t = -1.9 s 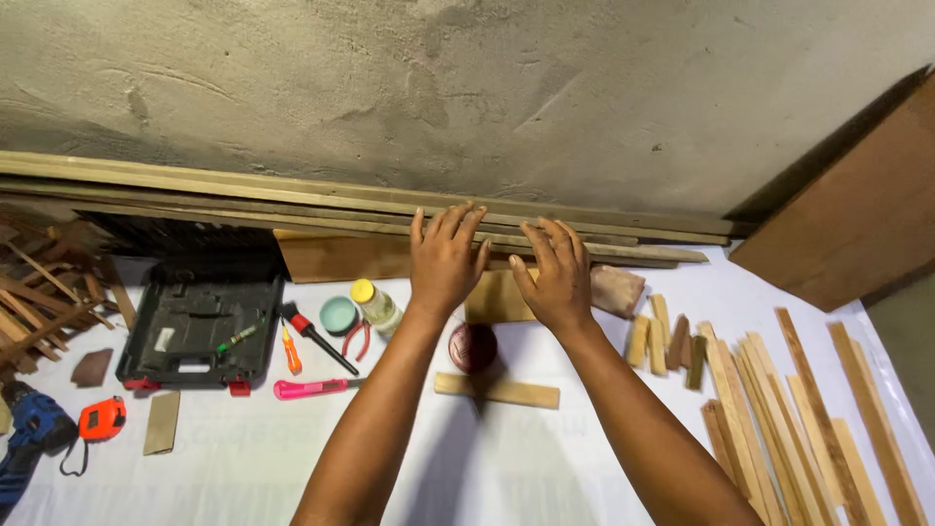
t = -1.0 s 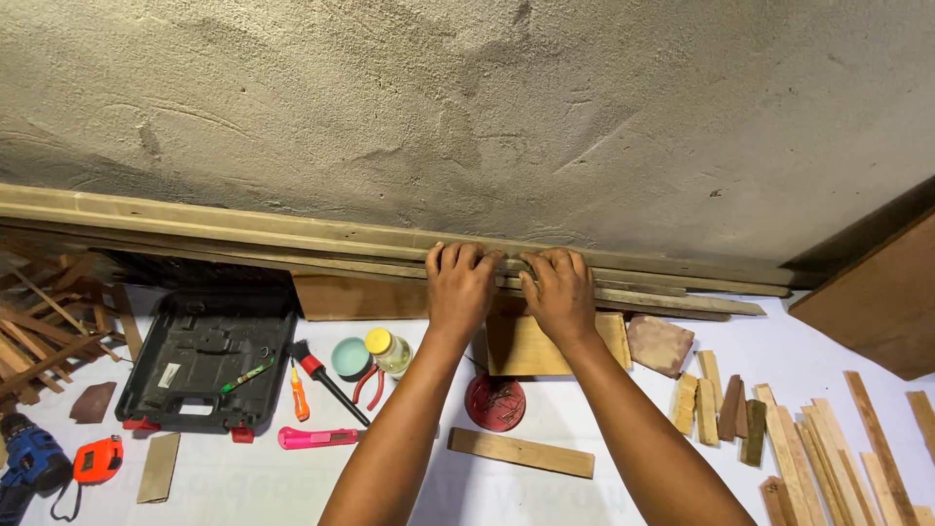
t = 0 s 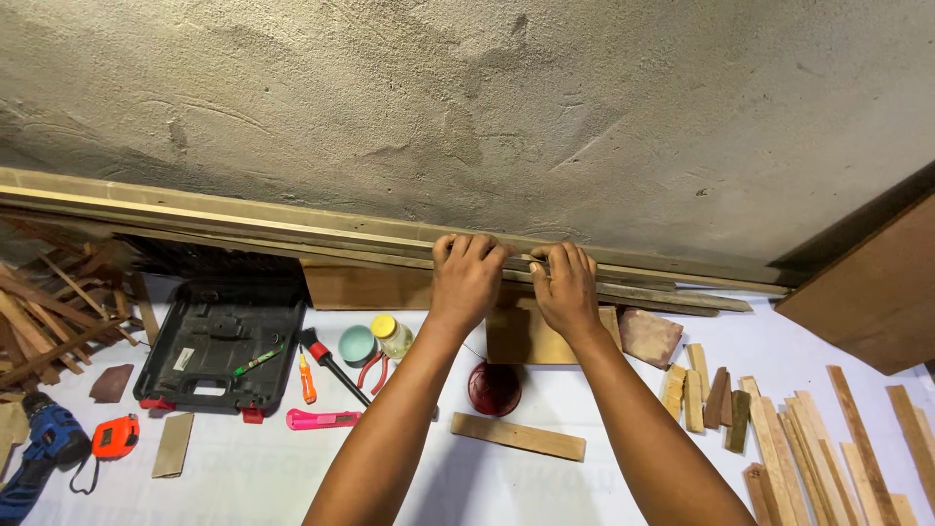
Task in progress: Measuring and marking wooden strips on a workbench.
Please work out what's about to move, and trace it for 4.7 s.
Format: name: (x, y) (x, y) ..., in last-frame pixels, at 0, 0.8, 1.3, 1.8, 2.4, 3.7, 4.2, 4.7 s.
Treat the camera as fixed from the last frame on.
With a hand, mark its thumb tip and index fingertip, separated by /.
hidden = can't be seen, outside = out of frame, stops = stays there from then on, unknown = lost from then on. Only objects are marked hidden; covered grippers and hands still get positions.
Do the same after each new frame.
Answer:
long thin wooden strip: (365, 238) (359, 362) outside outside outside outside outside outside
left hand: (498, 261)/(509, 250) (489, 361)/(502, 349) outside/(461, 519) outside outside outside outside outside
right hand: (533, 266)/(538, 254) (529, 367)/(534, 346) outside/(503, 510) outside outside outside outside outside

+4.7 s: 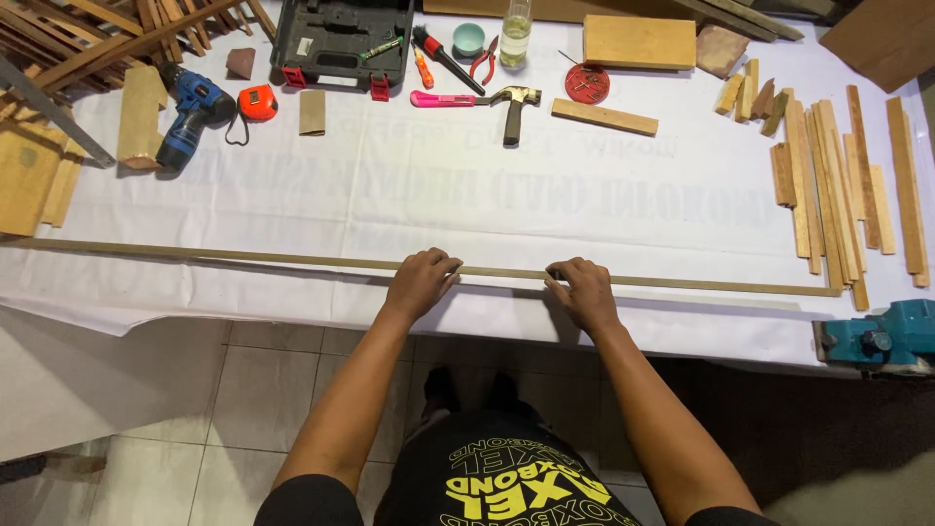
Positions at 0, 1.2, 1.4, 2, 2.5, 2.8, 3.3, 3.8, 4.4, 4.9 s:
long thin wooden strip: (394, 266) (384, 272) (385, 271) (388, 274) (391, 274) (405, 265) (433, 271) (433, 267) stops
left hand: (458, 278)/(458, 265) (442, 283)/(443, 273) (443, 282)/(445, 272) (448, 282)/(451, 275) (449, 283)/(452, 275) (463, 275)/(461, 269) (489, 280)/(494, 273) (465, 275)/(467, 269) (480, 276)/(481, 257) (534, 277)/(536, 268)
right hand: (548, 282)/(551, 271) (537, 289)/(535, 278) (539, 289)/(538, 276) (543, 290)/(544, 278) (547, 293)/(547, 281) (554, 283)/(557, 271) (585, 288)/(587, 278) (575, 287)/(577, 278) (576, 284)/(581, 265) (606, 289)/(608, 272)

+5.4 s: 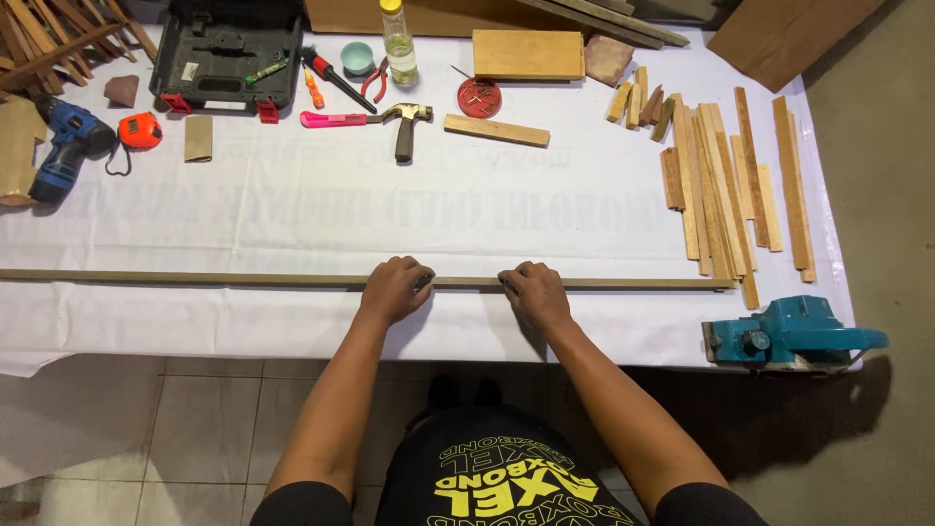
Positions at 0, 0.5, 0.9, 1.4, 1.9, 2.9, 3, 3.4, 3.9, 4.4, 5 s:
left hand: (428, 287)/(429, 278) (442, 285)/(439, 267) (515, 272)/(514, 248) (579, 262)/(576, 240) (524, 242)/(520, 220) (330, 221)/(320, 199) (318, 218)/(309, 196) (228, 198)/(217, 176) (117, 162)/(107, 140) (122, 141)/(113, 107) (139, 150)/(137, 121)
right hand: (505, 285)/(502, 276) (509, 286)/(509, 271) (548, 272)/(553, 253) (598, 263)/(601, 243) (541, 242)/(543, 221) (343, 218)/(341, 196) (330, 214)/(328, 192) (231, 190)/(227, 165) (127, 162)/(123, 138) (109, 133)/(105, 109) (121, 135)/(117, 112)

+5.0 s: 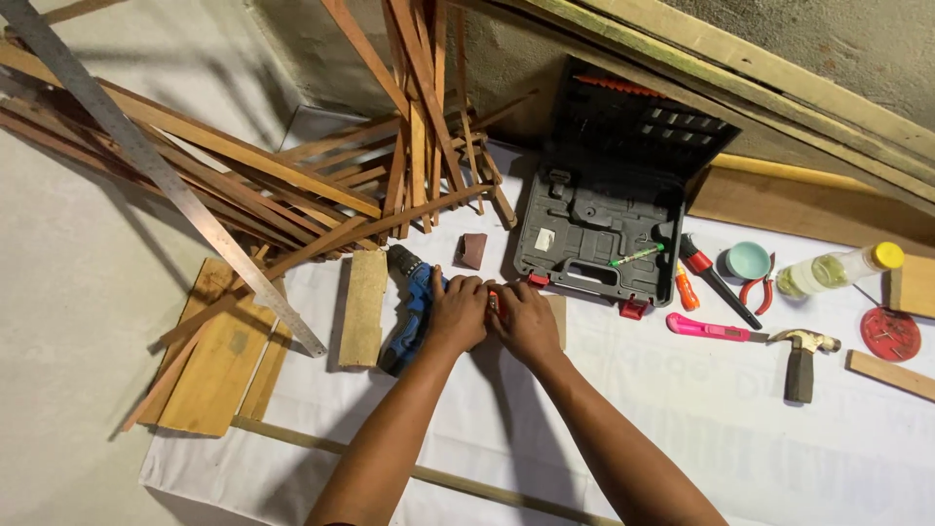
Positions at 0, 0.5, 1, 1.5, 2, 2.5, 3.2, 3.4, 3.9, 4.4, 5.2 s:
orange tape measure: (488, 300) (498, 310) (526, 355) (592, 410) (658, 469) (725, 515) outside outside outside outside outside
left hand: (486, 317)/(488, 283) (492, 328)/(495, 288) (544, 388)/(540, 322) (625, 440)/(602, 404) (685, 470)/(668, 463) (746, 513)/(722, 501) outside outside outside outside outside
right hand: (492, 312)/(494, 286) (496, 310)/(504, 282) (540, 346)/(541, 334) (627, 418)/(633, 414) (793, 483)/(800, 462) outside outside outside outside outside outside

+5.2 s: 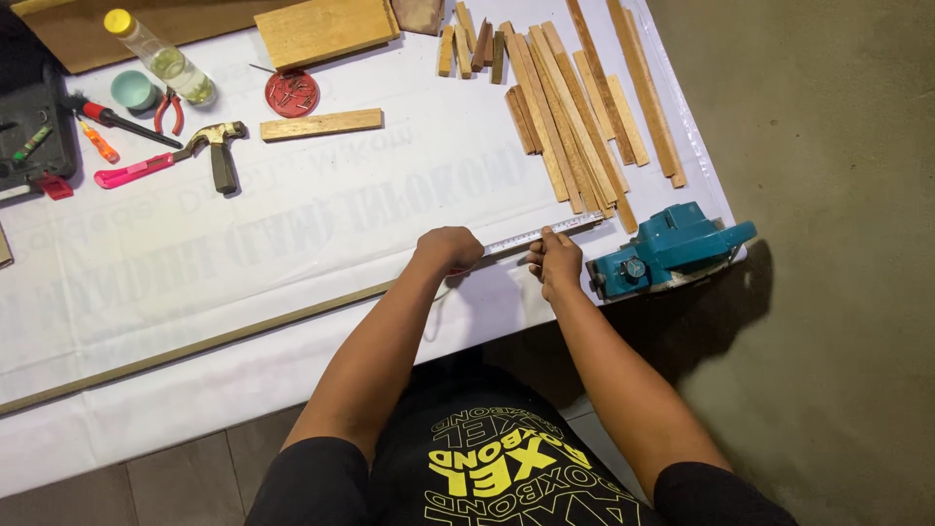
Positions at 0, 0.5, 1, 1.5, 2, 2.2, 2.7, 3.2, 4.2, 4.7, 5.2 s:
orange tape measure: (459, 257) (456, 261) (450, 260) (439, 260) (399, 267) (394, 269) (381, 276) (382, 278) (392, 279) (390, 288) (391, 311)
left hand: (468, 255)/(467, 268) (462, 261)/(464, 275) (454, 264)/(454, 270) (437, 267)/(440, 275) (398, 269)/(397, 272) (391, 291)/(390, 293) (400, 273)/(400, 262) (393, 272)/(401, 256) (405, 283)/(402, 280) (410, 299)/(401, 281) (414, 303)/(399, 275)
right hand: (546, 227)/(539, 238) (552, 227)/(548, 243) (503, 245)/(508, 236) (503, 244)/(506, 240) (504, 241)/(506, 238) (504, 242)/(507, 237) (503, 242)/(506, 238) (504, 241)/(506, 238) (502, 244)/(504, 238) stops

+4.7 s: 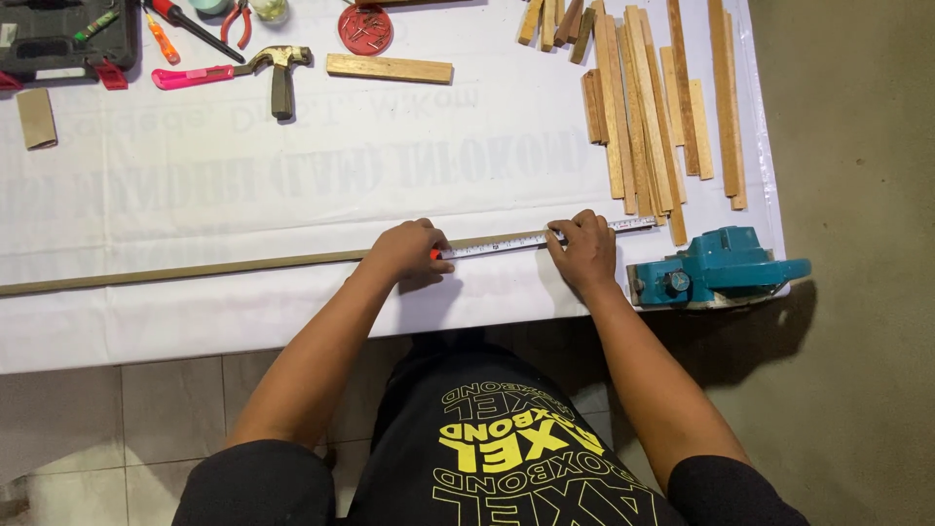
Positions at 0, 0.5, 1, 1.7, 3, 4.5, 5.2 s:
orange tape measure: (427, 257) (423, 280) stops
left hand: (450, 271)/(442, 252) (452, 276)/(441, 246) (451, 274)/(446, 241) (405, 230)/(397, 209) (237, 192)/(230, 177) (196, 161)/(190, 146) (193, 159)/(187, 146)
right hand: (547, 237)/(551, 228) (547, 238)/(549, 226) (548, 247)/(545, 230) (446, 223)/(444, 206) (243, 189)/(239, 171) (208, 160)/(206, 142) (212, 152)/(211, 132)

